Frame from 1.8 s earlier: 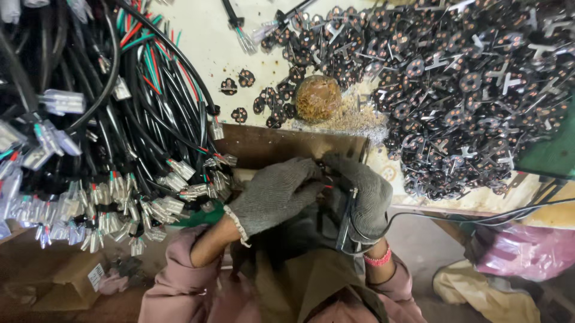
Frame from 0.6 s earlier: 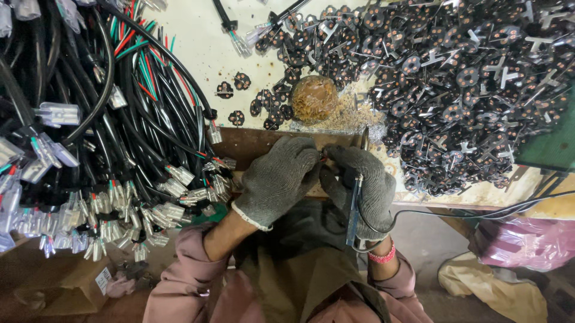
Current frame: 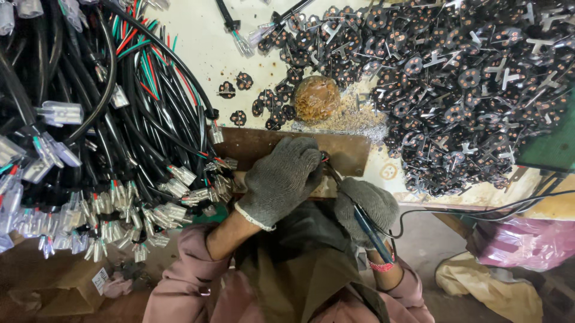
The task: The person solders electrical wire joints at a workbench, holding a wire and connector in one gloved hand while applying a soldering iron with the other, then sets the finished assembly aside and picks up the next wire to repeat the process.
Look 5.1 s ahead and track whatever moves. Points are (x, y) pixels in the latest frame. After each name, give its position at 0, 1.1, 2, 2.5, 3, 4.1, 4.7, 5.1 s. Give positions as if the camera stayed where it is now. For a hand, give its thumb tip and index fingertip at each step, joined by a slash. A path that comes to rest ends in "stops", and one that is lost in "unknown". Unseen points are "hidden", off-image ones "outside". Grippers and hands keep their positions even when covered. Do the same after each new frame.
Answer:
blue-handled soldering iron: (358, 213) (358, 217) (355, 219) (361, 225) (396, 216) (382, 214) (381, 207) (378, 202)
black cable with coloured wires: (323, 159) (321, 163) (321, 166) (323, 164) (320, 163) (303, 159) (304, 160) (313, 171)
round black contact disc: hidden hidden hidden hidden hidden (348, 157) (341, 168) (331, 181)
left hand: (318, 167)/(317, 158) (322, 170)/(318, 161) (320, 173)/(319, 160) (318, 177)/(318, 166) (314, 174)/(315, 161) (301, 164)/(294, 162) (303, 161)/(294, 161) (318, 197)/(314, 157)
right hand: (342, 198)/(351, 189) (337, 203)/(345, 190) (340, 194)/(343, 186) (341, 199)/(346, 189) (379, 189)/(387, 181) (356, 172)/(380, 167) (348, 173)/(368, 163) (347, 179)/(364, 157)

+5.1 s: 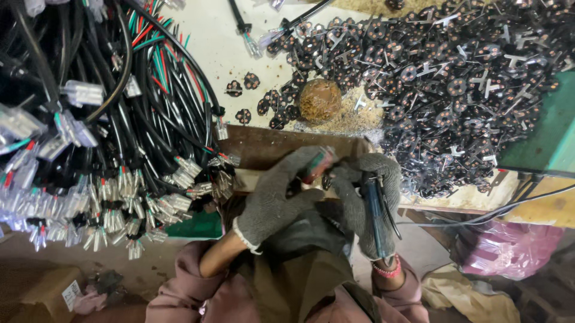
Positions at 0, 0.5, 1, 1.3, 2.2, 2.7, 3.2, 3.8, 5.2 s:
blue-handled soldering iron: (373, 202) (362, 202) (365, 213) (359, 207) (385, 198) (378, 191) (395, 209) (398, 225) (374, 207)
black cable with coloured wires: (313, 170) (315, 176) (309, 172) (301, 159) (362, 169) hidden hidden hidden hidden
black cable with coloured wires: hidden hidden hidden hidden hidden hidden (192, 113) hidden (324, 190)
round black contact disc: (328, 181) (323, 184) (318, 181) (344, 154) (343, 150) stops
left hand: (317, 195)/(314, 157) (321, 200)/(307, 160) (320, 198)/(306, 166) (298, 171)/(295, 162) (279, 236)/(273, 189) (218, 95)/(212, 94) (286, 162)/(298, 148) (305, 190)/(304, 182) (317, 195)/(315, 187)
right hand: (343, 180)/(359, 160) (332, 187)/(349, 169) (329, 183)/(335, 182) (349, 179)/(353, 180) (348, 180)/(347, 176) (358, 159)/(361, 137) (344, 200)/(346, 195) (372, 194)/(382, 190) (337, 185)/(364, 171)

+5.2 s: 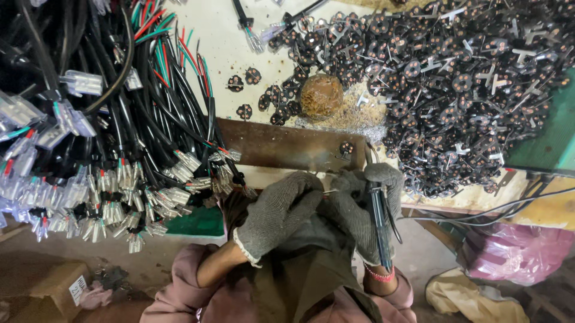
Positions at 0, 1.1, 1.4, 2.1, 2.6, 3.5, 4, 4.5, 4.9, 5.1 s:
blue-handled soldering iron: (377, 211) (375, 199) (355, 199) (363, 218) (358, 220) (360, 217) (359, 214) (358, 216) (363, 219) (389, 212)
black cable with coloured wires: (325, 192) (301, 159) (320, 158) (324, 155) stops
round black contact disc: (346, 149) (346, 149) (327, 153) stops
left hand: (318, 197)/(316, 189) (319, 145)/(313, 138) (316, 162)/(311, 153) (319, 163)/(314, 160) (325, 169)/(322, 159) stops
right hand: (339, 187)/(367, 174) (347, 162)/(361, 150) (326, 164)/(351, 155) (346, 208)/(355, 192) (344, 207)/(352, 193) (343, 207)/(352, 189) (339, 196)/(348, 182) (337, 201)/(346, 185) (347, 199)/(352, 191) (371, 189)/(373, 183)

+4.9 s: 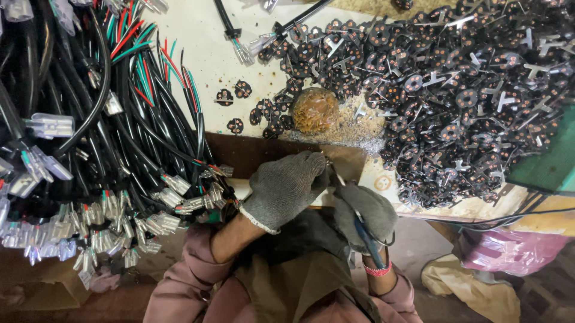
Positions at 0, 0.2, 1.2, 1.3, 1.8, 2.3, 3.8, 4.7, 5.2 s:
blue-handled soldering iron: (360, 224) (387, 217) (392, 237) (404, 240) (332, 232) (368, 220) (351, 214) (370, 203) (369, 223)
black cable with coloured wires: (325, 161) (324, 161) (314, 166) (315, 167) (315, 167) (317, 186) (310, 185) (323, 178) (330, 180)
round black contact disc: (327, 159) (326, 159) (316, 164) (316, 165) (317, 163) (311, 164) (302, 169) (316, 160) (323, 164)
left hand: (322, 180)/(321, 168) (322, 176)/(319, 167) (310, 173)/(306, 170) (308, 173)/(308, 170) (319, 171)/(309, 165) (311, 195)/(312, 185) (308, 198)/(307, 194) (319, 187)/(316, 179) (325, 190)/(321, 184)
right hand: (344, 203)/(350, 196) (370, 193)/(372, 187) (389, 208)/(397, 194) (395, 216)/(403, 201) (313, 201)/(327, 194) (331, 192)/(368, 182) (314, 196)/(338, 183) (335, 190)/(362, 160) (340, 194)/(373, 201)

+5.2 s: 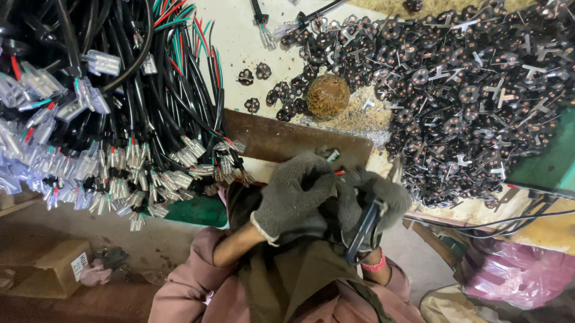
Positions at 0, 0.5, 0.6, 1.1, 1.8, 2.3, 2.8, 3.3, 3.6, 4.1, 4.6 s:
blue-handled soldering iron: (370, 217) (370, 209) (366, 208) (354, 211) (355, 207) (357, 204) (358, 218) stops
black cable with coloured wires: (335, 171) (298, 103) (304, 142) (328, 178) (329, 165) (328, 162) stops
round black contact disc: (330, 155) (285, 84) (295, 124) (312, 142) (330, 162) stops
left hand: (330, 179)/(327, 173) (300, 106)/(299, 108) (306, 147)/(301, 142) (316, 180)/(325, 167) (318, 173)/(322, 159) (324, 171)/(320, 162) (325, 169)/(324, 160) (325, 178)/(325, 166) (325, 174)/(326, 163) (326, 178)/(325, 165) (324, 179)/(321, 166)
right hand: (344, 188)/(375, 195) (342, 178)/(349, 169) (344, 172)/(358, 170) (336, 176)/(344, 165) (329, 178)/(336, 160) (331, 174)/(347, 158) (340, 210)/(349, 197) (337, 203)/(346, 193) (338, 204)/(346, 194) (334, 209)/(344, 197) (337, 200)/(346, 190)

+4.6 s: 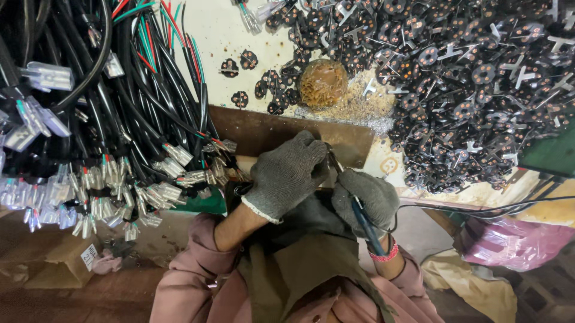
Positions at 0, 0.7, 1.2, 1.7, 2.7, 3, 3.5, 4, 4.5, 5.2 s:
blue-handled soldering iron: (357, 208) (359, 213) (423, 203) (398, 137) (361, 181) (364, 187) (397, 208) (376, 190) (377, 187) (378, 182)
black cable with coloured wires: (325, 149) (326, 150) (313, 149) (305, 148) (306, 145) (304, 141) (332, 155) (308, 157) hidden hidden
round black contact disc: (327, 146) (327, 147) (315, 147) (307, 146) (308, 143) (306, 140) (335, 154) (336, 156) hidden hidden
left hand: (323, 168)/(320, 156) (325, 171)/(317, 160) (309, 158)/(309, 152) (302, 154)/(300, 151) (300, 151)/(298, 149) (306, 151)/(299, 141) (330, 164)/(327, 157) (301, 179)/(300, 160) (376, 175)/(380, 150) (90, 172)/(108, 131)
right hand: (338, 188)/(348, 179) (339, 191)/(351, 180) (393, 169)/(401, 167) (382, 82)/(396, 76) (340, 149)/(344, 138) (343, 149)/(346, 132) (378, 159)/(376, 169) (350, 156)/(376, 150) (355, 150)/(377, 145) (352, 136)/(370, 127)

